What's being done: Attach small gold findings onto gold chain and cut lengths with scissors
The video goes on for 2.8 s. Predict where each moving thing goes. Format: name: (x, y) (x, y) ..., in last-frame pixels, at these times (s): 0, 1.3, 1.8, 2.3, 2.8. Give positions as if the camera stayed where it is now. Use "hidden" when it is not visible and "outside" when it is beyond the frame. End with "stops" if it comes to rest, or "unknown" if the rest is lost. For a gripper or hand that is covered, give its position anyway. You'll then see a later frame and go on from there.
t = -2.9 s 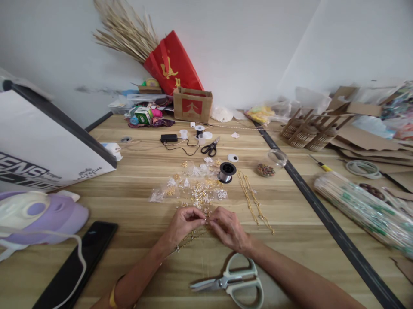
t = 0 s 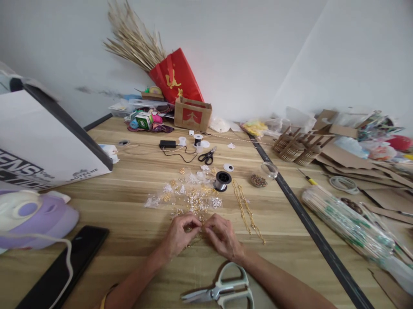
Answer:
gold chain with small findings: (196, 236) (190, 242) stops

